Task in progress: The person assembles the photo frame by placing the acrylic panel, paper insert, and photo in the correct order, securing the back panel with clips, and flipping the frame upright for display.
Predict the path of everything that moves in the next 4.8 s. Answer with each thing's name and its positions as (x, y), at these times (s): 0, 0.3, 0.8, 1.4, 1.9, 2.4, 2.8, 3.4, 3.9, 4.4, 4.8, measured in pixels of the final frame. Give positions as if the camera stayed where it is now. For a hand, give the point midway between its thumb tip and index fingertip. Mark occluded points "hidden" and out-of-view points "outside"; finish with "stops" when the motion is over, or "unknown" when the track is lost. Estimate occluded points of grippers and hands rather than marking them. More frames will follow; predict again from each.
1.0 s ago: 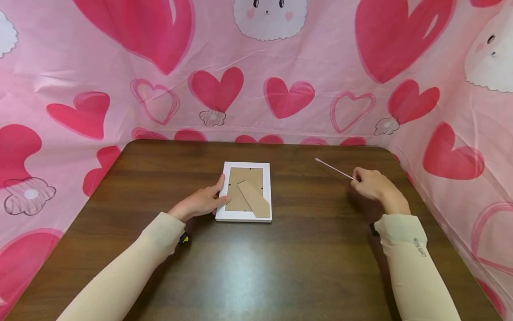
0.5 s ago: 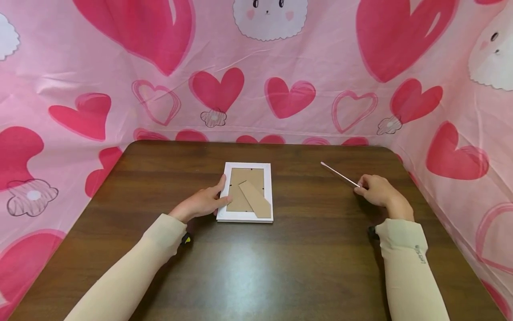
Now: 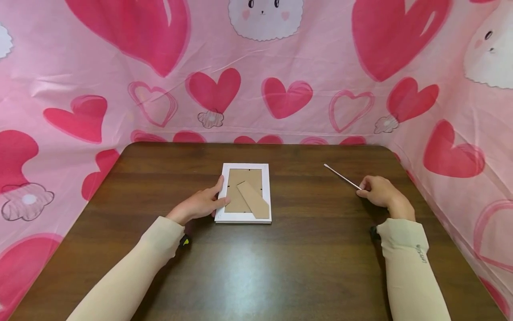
white photo frame: (244, 192) (245, 192) (245, 191) (245, 192) (245, 191) (244, 189) (243, 184) (245, 179) (244, 177) (250, 176) (256, 176)
left hand: (225, 189) (225, 189) (224, 189) (220, 205) (222, 209) (219, 201) (217, 191) (220, 181) (224, 175) (239, 182) (250, 188)
right hand: (363, 193) (364, 192) (358, 176) (304, 168) (283, 168) (282, 169) (282, 167) (276, 165) (272, 165) (273, 161) (275, 159)

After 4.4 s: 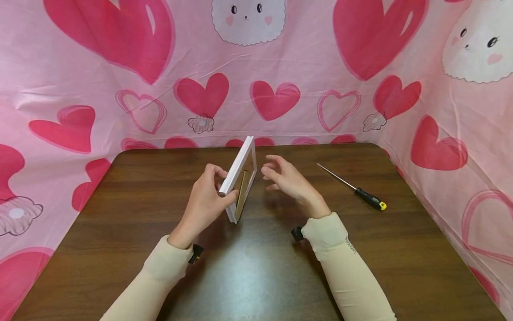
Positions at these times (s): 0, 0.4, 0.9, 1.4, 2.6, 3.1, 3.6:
white photo frame: (240, 178) (245, 178) (254, 180) (260, 181) (263, 187) (263, 188) hidden
left hand: (229, 185) (240, 191) (252, 200) (260, 210) (252, 201) (244, 205) unknown
right hand: (263, 163) (265, 161) (268, 160) (270, 163) (279, 171) (283, 170) unknown

